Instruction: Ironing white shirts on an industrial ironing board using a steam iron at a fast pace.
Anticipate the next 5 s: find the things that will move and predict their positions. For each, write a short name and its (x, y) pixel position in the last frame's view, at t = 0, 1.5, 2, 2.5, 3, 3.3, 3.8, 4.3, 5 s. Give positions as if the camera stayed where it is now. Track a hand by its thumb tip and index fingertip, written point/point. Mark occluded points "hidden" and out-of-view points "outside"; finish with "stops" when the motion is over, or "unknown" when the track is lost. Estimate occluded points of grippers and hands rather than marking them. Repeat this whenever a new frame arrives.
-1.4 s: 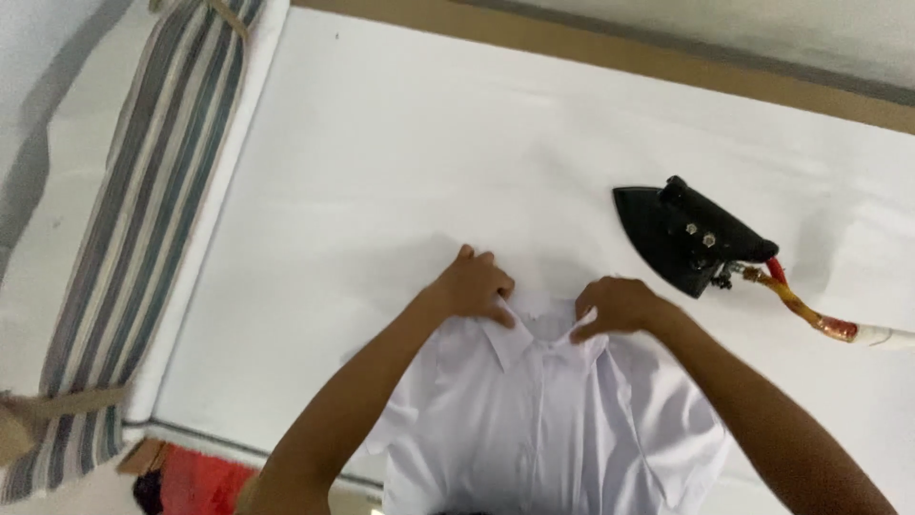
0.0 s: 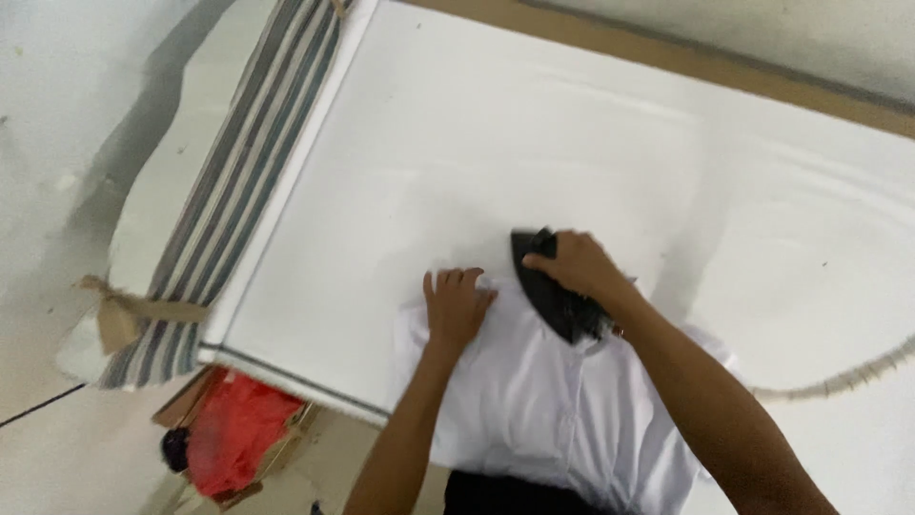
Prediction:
black steam iron: (555, 286) (586, 442) (814, 411) (851, 361) stops
white short-sleeved blouse with pleated waist: (560, 408) (545, 402) (566, 403) (564, 373) (574, 276) (574, 276) (579, 279) (579, 279) (562, 279)
left hand: (498, 289)/(479, 267) (583, 316)/(577, 304) (491, 285)/(478, 277) (481, 238)/(464, 233) (624, 220)/(617, 189) (643, 369)/(647, 353) (595, 370)/(606, 346) (589, 364)/(603, 343) (573, 350)/(583, 339)
right hand: (523, 258)/(559, 265) (576, 392)/(598, 419) (812, 375)/(828, 405) (691, 294)/(694, 294) (708, 341)/(713, 339) (629, 433)/(656, 402) (601, 411)/(645, 374) (659, 430)/(666, 415) (661, 433)/(671, 423)

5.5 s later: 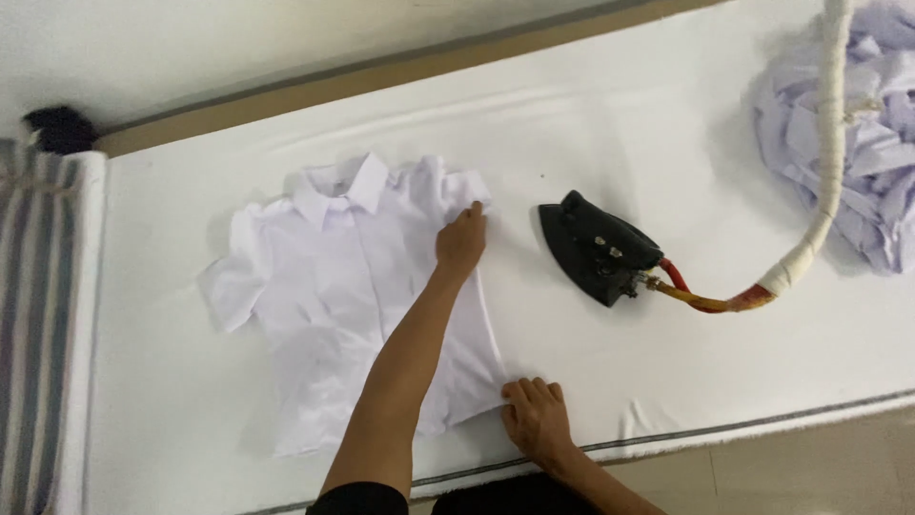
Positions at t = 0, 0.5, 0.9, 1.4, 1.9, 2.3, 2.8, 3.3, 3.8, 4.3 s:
black steam iron: (593, 249) (593, 249) (542, 280) (497, 328) (498, 407) (437, 408) (471, 449) (437, 355) (441, 415) (388, 380)
left hand: (482, 220)/(476, 210) (490, 242)/(471, 217) (506, 408)/(499, 386) (495, 419)/(490, 397) (431, 454)/(404, 418) (362, 445)/(351, 424) (391, 461)/(375, 453) (410, 425)/(403, 407) (372, 427)/(382, 415) (276, 465)/(262, 445)
right hand: (514, 402)/(507, 400) (540, 337)/(540, 311) (502, 269)/(522, 253) (442, 298)/(483, 291) (452, 445)/(477, 408) (374, 414)/(410, 392) (402, 453)/(436, 419) (380, 335)/(416, 321) (388, 400)/(423, 394) (322, 372)/(365, 365)

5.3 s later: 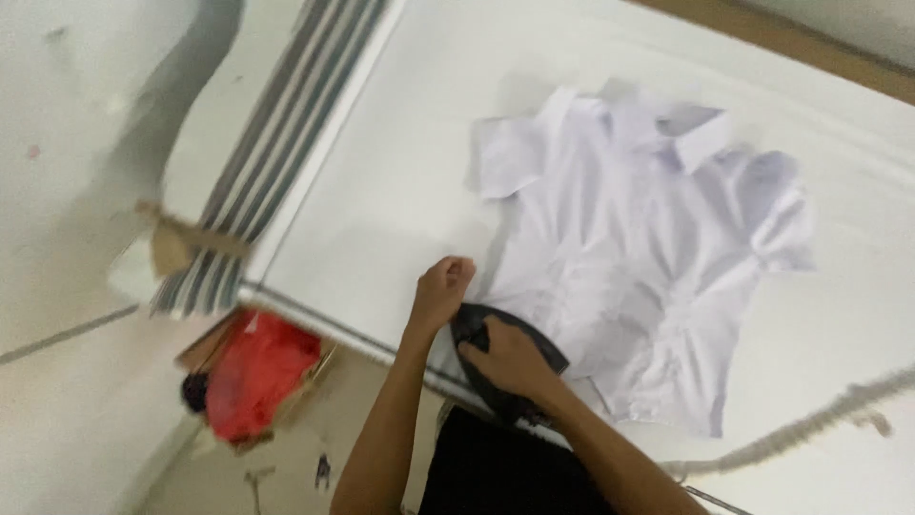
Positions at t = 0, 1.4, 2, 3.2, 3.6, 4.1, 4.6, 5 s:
black steam iron: (505, 360) (545, 286) (537, 366) (663, 415) (698, 443) (859, 361) (878, 376) (878, 376)
white short-sleeved blouse with pleated waist: (636, 265) (636, 265) (636, 265) (636, 265) (636, 265) (602, 261) (538, 368) (547, 360)
left hand: (478, 265)/(471, 261) (580, 191)/(582, 187) (599, 229)/(621, 204) (701, 282)/(716, 237) (688, 283)/(688, 238) (490, 286)/(478, 286) (409, 354)/(399, 340) (530, 253)/(531, 228)
right hand: (463, 342)/(483, 341) (543, 252)/(562, 272) (520, 333)/(550, 347) (622, 391)/(640, 392) (689, 422)/(699, 411) (802, 355)/(842, 352) (641, 442)/(649, 454) (661, 372)/(696, 350)

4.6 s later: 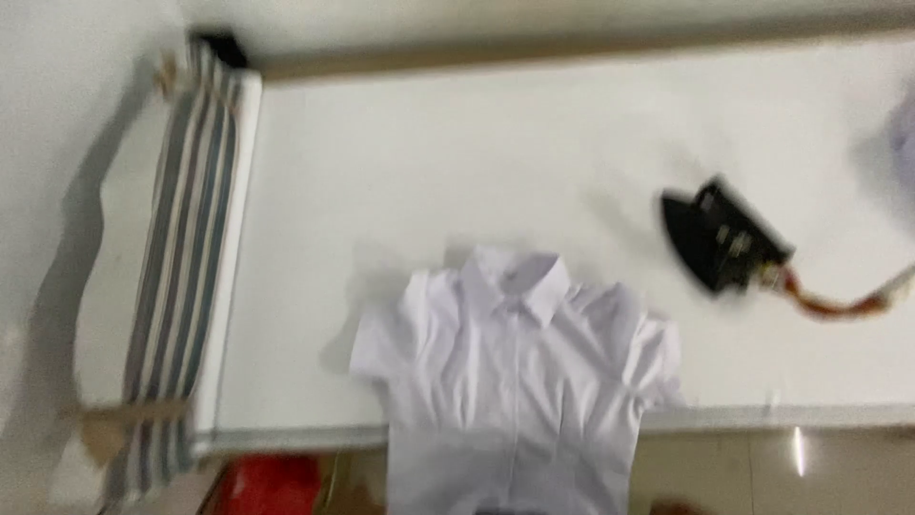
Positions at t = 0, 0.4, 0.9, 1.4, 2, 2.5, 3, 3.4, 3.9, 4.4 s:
black steam iron: (719, 237) (719, 237) (719, 237) (719, 237) (719, 237) (719, 237) (383, 93) (374, 91) (720, 228) (720, 228)
white short-sleeved blouse with pleated waist: (515, 408) (517, 394) (398, 337) (394, 331) (397, 372) hidden hidden hidden hidden hidden
white short-sleeved collared shirt: hidden hidden hidden hidden hidden hidden hidden hidden (439, 141) (522, 250)
bunch of crumpled white shirts: (904, 143) (904, 143) (904, 143) (904, 143) (904, 143) (904, 143) (904, 143) (524, 73) (457, 119) (538, 158)
left hand: (388, 477)/(376, 472) (433, 321)/(422, 301) (435, 263)/(437, 263) (464, 267)/(465, 271) (388, 248)/(404, 258) (389, 143)/(391, 133) (404, 102)/(402, 92) (391, 90)/(392, 86) (402, 158)/(391, 156) (486, 250)/(490, 254)
right hand: (634, 410)/(647, 415) (599, 341)/(610, 306) (401, 423)/(417, 422) (362, 331)/(360, 334) (369, 323)/(375, 331) (443, 195)/(448, 196) (478, 119)/(482, 107) (494, 94)/(504, 80) (430, 172)/(434, 155) (468, 306)/(452, 313)

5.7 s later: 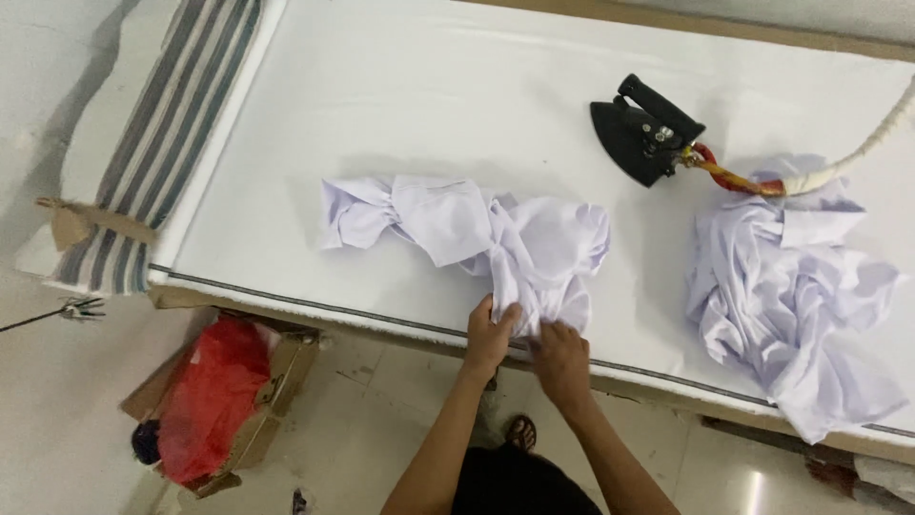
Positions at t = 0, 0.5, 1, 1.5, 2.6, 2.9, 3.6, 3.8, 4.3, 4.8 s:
white short-sleeved collared shirt: (486, 240) (647, 395) (491, 310) (495, 291) (490, 293) (453, 374) (543, 458) (509, 431) (501, 412) (486, 401)
left hand: (524, 310)/(515, 309) (513, 365)/(515, 352) (381, 271)/(357, 254) (454, 359)/(463, 318) (447, 396)/(465, 401) (400, 491)/(415, 469) (507, 425)/(505, 406) (459, 389)/(463, 394) (461, 376)/(461, 383) (469, 396)/(452, 376)
right hand: (524, 356)/(534, 336) (779, 334)/(753, 313) (638, 241)/(665, 236) (478, 355)/(476, 325) (505, 383)/(505, 383) (453, 493)/(429, 483) (564, 409)/(539, 399) (551, 424)/(538, 408) (540, 400)/(522, 375) (518, 364)/(534, 370)

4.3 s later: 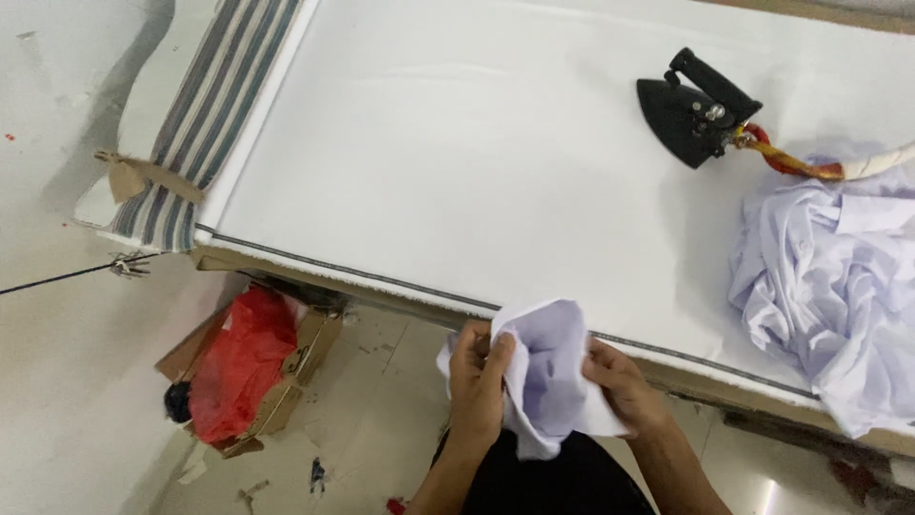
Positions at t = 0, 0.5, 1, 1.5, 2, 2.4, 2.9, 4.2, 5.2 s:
white short-sleeved collared shirt: (543, 375) (527, 364) (523, 358) (517, 372) (404, 390) (446, 259) (448, 231) (464, 194) (470, 196)
left hand: (505, 337)/(504, 344) (511, 358)/(494, 338) (453, 368)/(443, 363) (477, 359)/(498, 348) (246, 407)/(275, 437) (397, 98)/(372, 125) (441, 142)/(432, 166) (584, 216)/(586, 184) (561, 227)/(561, 211)
right hand: (581, 368)/(561, 345) (557, 334)/(573, 340) (606, 331)/(611, 330) (516, 410)/(513, 412) (571, 388)/(560, 370) (621, 229)/(623, 231) (606, 230)/(613, 236) (607, 190)/(617, 185) (672, 98)/(678, 95)

